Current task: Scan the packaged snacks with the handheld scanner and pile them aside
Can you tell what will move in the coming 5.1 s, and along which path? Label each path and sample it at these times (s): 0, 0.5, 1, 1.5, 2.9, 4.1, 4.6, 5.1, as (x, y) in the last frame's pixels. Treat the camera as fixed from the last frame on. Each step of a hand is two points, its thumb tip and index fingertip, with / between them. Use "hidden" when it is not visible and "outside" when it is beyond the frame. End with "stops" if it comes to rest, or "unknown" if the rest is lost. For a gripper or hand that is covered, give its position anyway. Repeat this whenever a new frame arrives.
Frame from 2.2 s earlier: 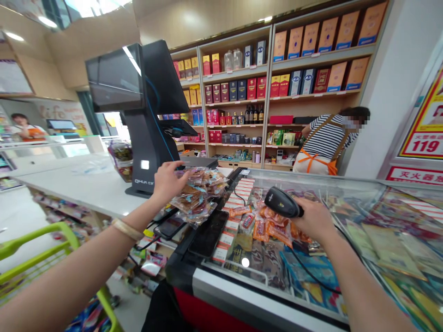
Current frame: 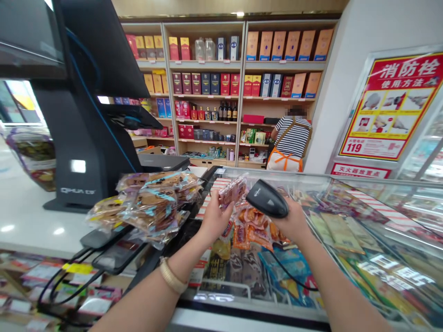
black handheld barcode scanner: (267, 199) (274, 194) (272, 197) (270, 199) (263, 204) (259, 205) (272, 197) (272, 197)
clear snack packet with purple trim: (232, 192) (235, 197) (240, 203) (235, 200) (235, 200) hidden hidden hidden
clear snack packet with blue stripe: hidden hidden (168, 186) (178, 183) (174, 160) (227, 193) (242, 205) (245, 211)
left hand: (232, 202)/(229, 196) (228, 205)/(228, 202) (233, 217)/(241, 201) (179, 179)/(182, 171) (172, 167)/(173, 163) (225, 202)/(226, 198) (229, 213)/(235, 193) (232, 209)/(235, 189)
right hand: (266, 210)/(266, 208) (271, 207)/(272, 204) (271, 208)/(272, 206) (270, 210)/(269, 200) (265, 213)/(263, 211) (261, 216)/(257, 208) (273, 209)/(271, 200) (273, 209)/(271, 201)

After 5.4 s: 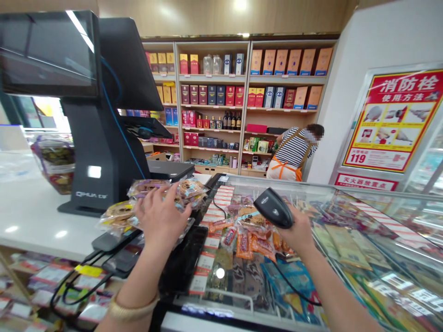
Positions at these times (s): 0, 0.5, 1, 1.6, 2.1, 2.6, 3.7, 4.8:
black handheld barcode scanner: (273, 208) (270, 210) (268, 211) (263, 211) (271, 207) (268, 208) (263, 212) (266, 207)
clear snack packet with blue stripe: (165, 204) (167, 203) (214, 191) (227, 198) (241, 212) (236, 213) (236, 213) hidden
clear snack packet with blue stripe: hidden hidden (159, 211) (159, 211) (159, 211) (159, 211) (182, 207) (228, 193)
left hand: (187, 201)/(179, 185) (173, 212)/(176, 199) (207, 186)/(208, 186) (223, 199)/(223, 194) (237, 221)/(242, 207) (203, 207)/(201, 191) (168, 200)/(167, 196) (224, 192)/(221, 187)
right hand: (274, 218)/(274, 212) (273, 220)/(274, 220) (270, 221)/(271, 220) (269, 224)/(264, 217) (273, 218)/(271, 214) (272, 220)/(270, 214) (268, 223)/(264, 215) (271, 219)/(269, 212)

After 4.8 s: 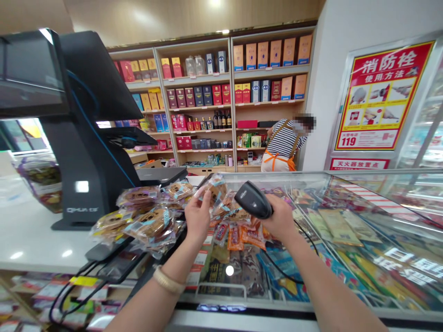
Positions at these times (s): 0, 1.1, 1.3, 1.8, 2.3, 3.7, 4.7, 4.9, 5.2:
clear snack packet with blue stripe: (213, 192) (229, 207) (229, 207) (229, 207) (229, 207) hidden hidden hidden hidden
clear snack packet with blue stripe: (150, 224) (150, 224) (150, 224) (143, 224) (123, 205) (230, 221) (225, 252) stops
left hand: (210, 192)/(208, 187) (168, 224)/(157, 210) (169, 239)/(164, 217) (152, 228)/(155, 214) (107, 202)/(95, 190) (235, 236)/(223, 204) (163, 227)/(146, 210) (167, 234)/(155, 218) (165, 237)/(155, 214)

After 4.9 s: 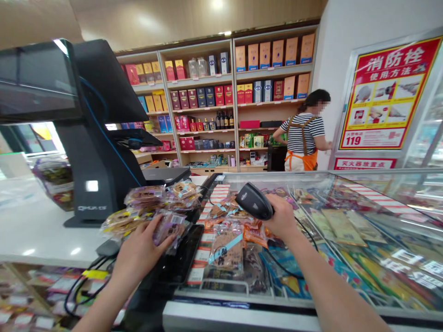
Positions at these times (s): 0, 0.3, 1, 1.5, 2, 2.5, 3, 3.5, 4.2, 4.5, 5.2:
black handheld barcode scanner: (254, 201) (251, 205) (248, 207) (246, 208) (235, 226) (254, 200) (253, 201) (252, 203) (240, 219) (241, 215) (259, 196)
clear snack packet with purple stripe: (170, 230) (171, 230) (184, 240) (190, 244) (191, 214) (211, 223) (233, 242) (232, 250) stops
clear snack packet with blue stripe: hidden hidden hidden hidden hidden (170, 230) (170, 230) (175, 230) (200, 218) (206, 216) (236, 214)
left hand: (172, 231)/(160, 216) (170, 234)/(160, 211) (178, 239)/(166, 221) (187, 246)/(176, 219) (193, 221)/(185, 211) (207, 231)/(206, 223) (226, 257)/(231, 229) (177, 237)/(160, 226) (199, 225)/(189, 219) (205, 224)/(197, 218) (235, 246)/(237, 226)
right hand: (260, 210)/(256, 204) (255, 213)/(254, 205) (254, 214)/(251, 207) (252, 216)/(250, 208) (246, 232)/(239, 223) (256, 209)/(256, 204) (259, 210)/(257, 203) (258, 212)/(255, 204) (243, 231)/(241, 222) (245, 226)/(245, 219) (261, 208)/(263, 206)

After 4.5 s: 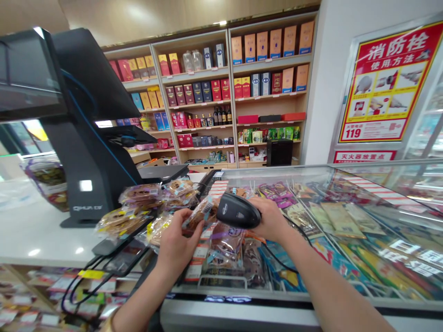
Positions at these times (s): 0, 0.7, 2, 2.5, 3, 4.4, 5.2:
black handheld barcode scanner: (238, 211) (255, 192) (247, 202) (242, 207) (266, 187) (263, 199) (259, 201)
clear snack packet with blue stripe: (200, 213) (232, 210) (229, 226) (229, 226) hidden hidden hidden
clear snack packet with yellow stripe: (156, 230) (156, 230) (167, 206) (201, 205) (226, 208) (213, 203) (213, 203)
clear snack packet with blue stripe: hidden hidden hidden hidden hidden (181, 188) (189, 198)
left hand: (201, 222)/(193, 215) (232, 243)/(234, 223) (163, 215)/(156, 213) (202, 216)/(194, 215) (215, 214)/(216, 209) (188, 193)/(188, 187) (201, 195)/(205, 192)
right hand: (241, 222)/(242, 215) (258, 203)/(260, 202) (248, 212)/(251, 210) (246, 217)/(240, 209) (263, 199)/(266, 195) (261, 207)/(263, 206) (259, 208)/(258, 205)

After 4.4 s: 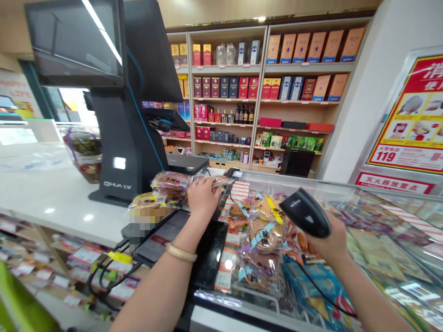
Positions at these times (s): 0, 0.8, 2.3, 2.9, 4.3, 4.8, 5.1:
black handheld barcode scanner: (305, 213) (302, 214) (291, 219) (288, 220) (285, 221) (295, 216) (292, 218)
clear snack packet with blue stripe: (219, 184) (232, 197) (240, 234) stops
clear snack packet with purple stripe: hidden (202, 187) (202, 187) (203, 187) (239, 198) (248, 221) (244, 228)
left hand: (217, 188)/(218, 182) (233, 193)/(239, 191) (233, 196)/(234, 187) (215, 195)/(202, 181) (242, 196)/(245, 198) (248, 205)/(249, 207) (233, 197)/(235, 192)
right hand: (302, 221)/(304, 220) (301, 222)/(301, 218) (294, 224)/(291, 218) (288, 227)/(290, 220) (285, 231)/(283, 221) (295, 224)/(291, 216) (292, 226)/(290, 218)

